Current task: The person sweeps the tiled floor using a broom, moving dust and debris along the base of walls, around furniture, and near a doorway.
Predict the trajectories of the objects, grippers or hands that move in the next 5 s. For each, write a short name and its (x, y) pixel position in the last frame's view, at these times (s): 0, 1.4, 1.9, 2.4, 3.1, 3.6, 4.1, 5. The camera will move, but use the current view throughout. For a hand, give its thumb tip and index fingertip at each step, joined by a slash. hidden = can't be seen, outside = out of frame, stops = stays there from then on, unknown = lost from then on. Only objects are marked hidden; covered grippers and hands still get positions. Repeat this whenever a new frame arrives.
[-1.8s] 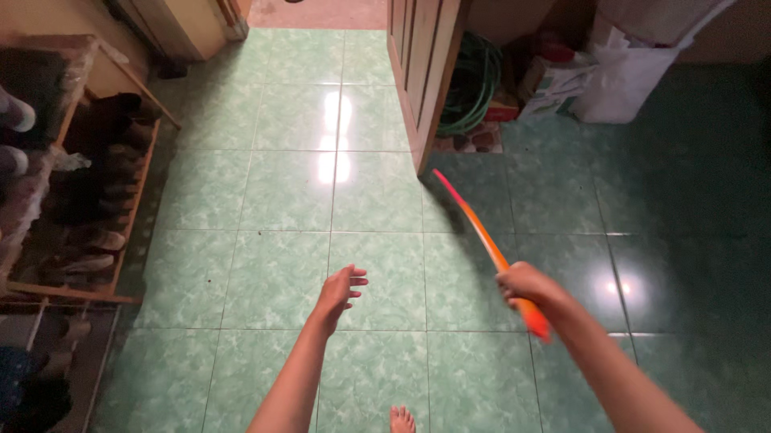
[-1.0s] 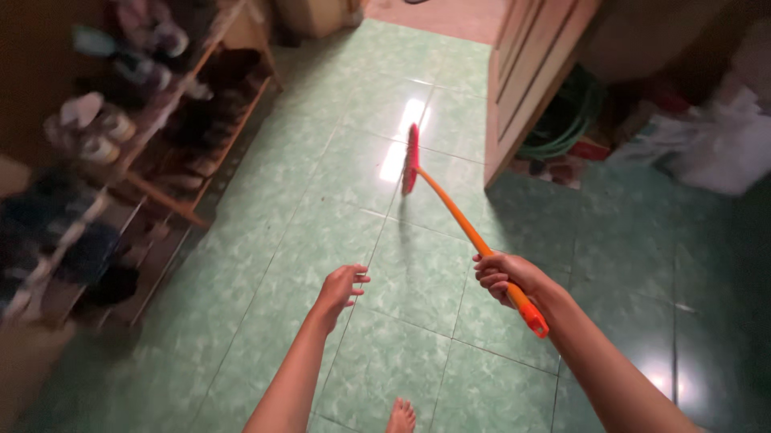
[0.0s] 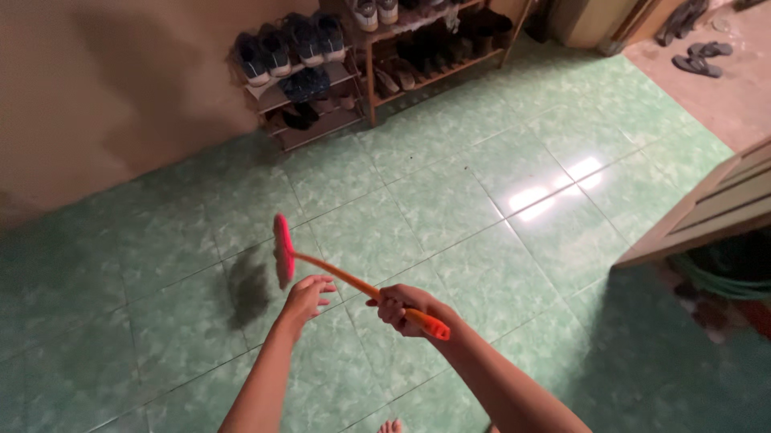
broom with orange handle and pink head: (342, 275) (435, 261) (505, 224) (457, 256) (340, 228) (407, 164) (344, 181) (396, 196)
left hand: (321, 285)/(330, 281) (386, 269)/(388, 267) (400, 255)/(404, 252) (389, 245)/(394, 244) (333, 213)/(337, 212) (323, 197)/(328, 196) (322, 203)/(322, 204) (355, 209)/(359, 209)
right hand: (380, 298)/(370, 302) (489, 272)/(475, 268) (526, 267)/(528, 272) (482, 274)/(487, 280) (366, 248)/(365, 250) (417, 186)/(421, 190) (376, 202)/(369, 206) (432, 227)/(429, 231)

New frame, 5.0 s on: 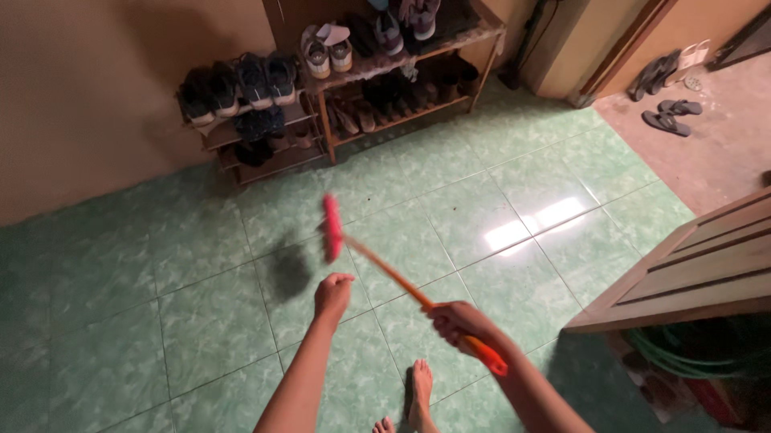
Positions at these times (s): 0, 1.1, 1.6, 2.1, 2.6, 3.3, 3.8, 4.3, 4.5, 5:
broom with orange handle and pink head: (392, 273) (332, 235) (383, 171) (380, 143) (402, 111) (394, 120) (436, 121) (425, 136) (416, 161) (479, 218)
left hand: (347, 278)/(352, 277) (325, 233)/(327, 233) (316, 200)/(319, 199) (344, 169)/(349, 169) (354, 147)/(357, 148) (363, 146)/(370, 145) (353, 151)/(360, 149) (367, 165)/(373, 164) (379, 175)/(386, 173) (376, 211)/(381, 210)
right hand: (430, 313)/(427, 316) (357, 254)/(353, 256) (401, 196)/(405, 199) (396, 170)/(390, 171) (409, 136)/(410, 140) (406, 148)/(408, 151) (440, 145)/(442, 149) (436, 183)/(431, 182) (438, 195)/(433, 196) (483, 268)/(479, 272)

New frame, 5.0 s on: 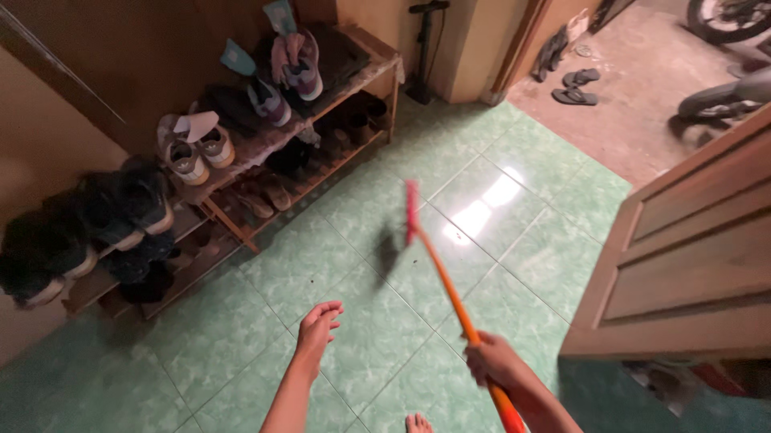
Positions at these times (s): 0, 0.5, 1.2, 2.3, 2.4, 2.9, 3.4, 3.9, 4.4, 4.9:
broom with orange handle and pink head: (447, 284) (437, 294) (435, 323) (542, 324) (571, 307) (559, 316) (576, 282) (451, 298) (547, 231) (573, 222)
left hand: (334, 312)/(340, 305) (375, 304)/(382, 297) (396, 302)/(403, 296) (452, 307)/(457, 303) (453, 309)/(458, 306) (462, 312)/(468, 309) (448, 309)/(453, 305) (430, 295)/(437, 293) (436, 275)/(442, 275) (461, 255)/(468, 255)
right hand: (470, 342)/(467, 347) (474, 324)/(471, 328) (482, 359)/(479, 359) (579, 345)/(588, 355) (599, 329)/(603, 338) (624, 354)/(612, 353) (603, 327)/(605, 333) (489, 314)/(490, 318) (564, 249)/(569, 253) (578, 257)/(580, 264)

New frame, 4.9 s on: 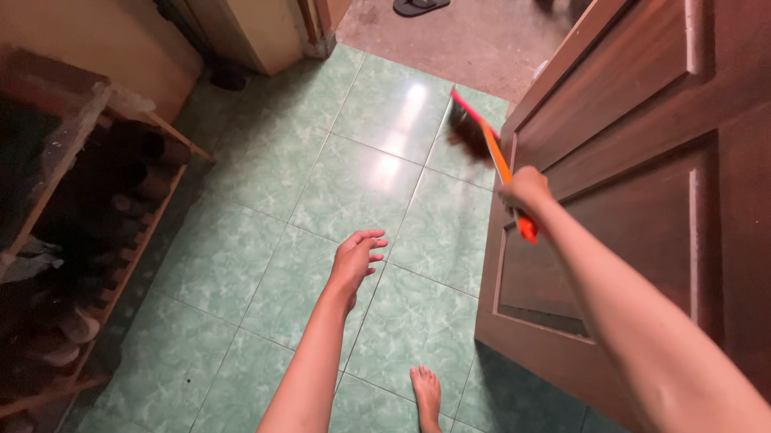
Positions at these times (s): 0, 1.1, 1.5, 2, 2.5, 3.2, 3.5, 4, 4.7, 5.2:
broom with orange handle and pink head: (495, 152) (488, 262) (512, 202) (489, 148) (480, 156) (334, 276) (220, 307) (206, 186) (227, 200) (304, 151)
left hand: (373, 241)/(383, 233) (387, 246)/(396, 238) (413, 248)/(422, 241) (407, 229)/(415, 224) (389, 232)/(396, 224) (300, 275)/(306, 262) (222, 310)/(226, 297) (206, 274)/(214, 265) (210, 250)/(220, 240) (207, 236)/(219, 224)
right hand: (507, 193)/(510, 200) (521, 295)/(518, 299) (522, 240)/(522, 247) (492, 190)/(493, 187) (478, 206)/(475, 202) (394, 329)/(384, 302) (282, 320)/(295, 324) (249, 203)/(262, 205) (291, 241)/(283, 246) (320, 193)/(332, 203)

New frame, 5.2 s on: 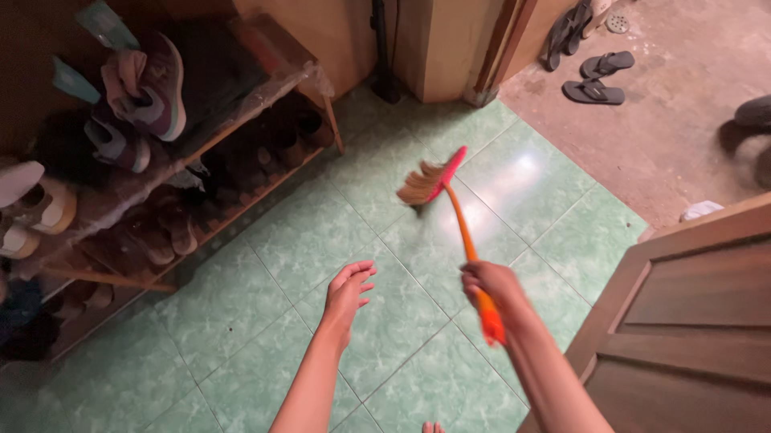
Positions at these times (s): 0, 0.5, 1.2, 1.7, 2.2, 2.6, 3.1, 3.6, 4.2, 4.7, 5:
broom with orange handle and pink head: (463, 224) (409, 163) (449, 174) (389, 120) (435, 157) (447, 156) (534, 247) (427, 291) (518, 350) (410, 381) (539, 378)
left hand: (364, 272)/(372, 263) (378, 246)/(383, 240) (383, 217)/(388, 210) (374, 172)/(379, 168) (375, 171)/(381, 169) (377, 163)/(384, 160) (416, 224)/(422, 218) (411, 284)/(419, 275) (398, 361)/(405, 346) (371, 402)/(381, 386) (388, 419)/(399, 401)
right hand: (463, 264)/(473, 277) (431, 213)/(433, 214) (479, 228)/(473, 233) (408, 147)/(415, 151) (472, 210)/(471, 220) (467, 186)/(471, 192) (546, 288)/(550, 294) (457, 334)/(464, 340) (513, 403)/(512, 402) (440, 421)/(441, 429) (549, 426)/outside

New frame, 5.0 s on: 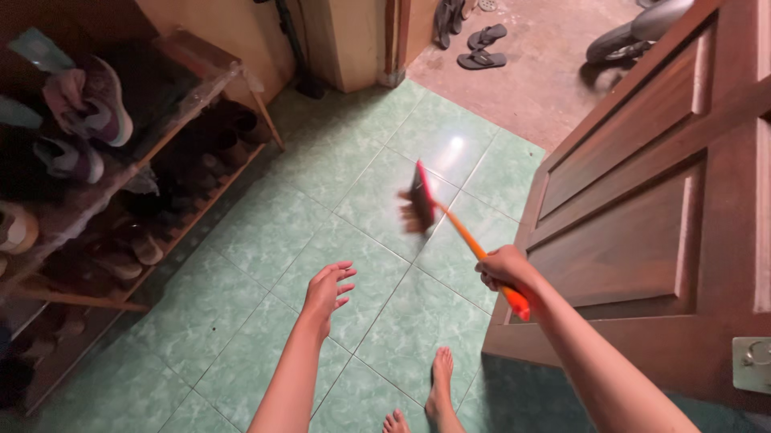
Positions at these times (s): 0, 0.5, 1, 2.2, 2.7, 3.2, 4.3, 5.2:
broom with orange handle and pink head: (465, 233) (419, 247) (491, 178) (431, 200) (450, 141) (537, 170) (561, 156) (567, 152)
left hand: (342, 272)/(351, 264) (383, 243)/(389, 237) (399, 209)/(407, 204) (401, 192)/(409, 188) (393, 173)/(399, 170) (419, 178)/(427, 175) (447, 197)/(456, 193) (461, 187)/(469, 184)
right hand: (477, 269)/(483, 276) (464, 275)/(464, 280) (526, 192)/(528, 198) (461, 231)/(462, 235) (464, 165)/(467, 171) (554, 194)/(556, 202) (557, 204)/(555, 203) (550, 195)/(556, 195)

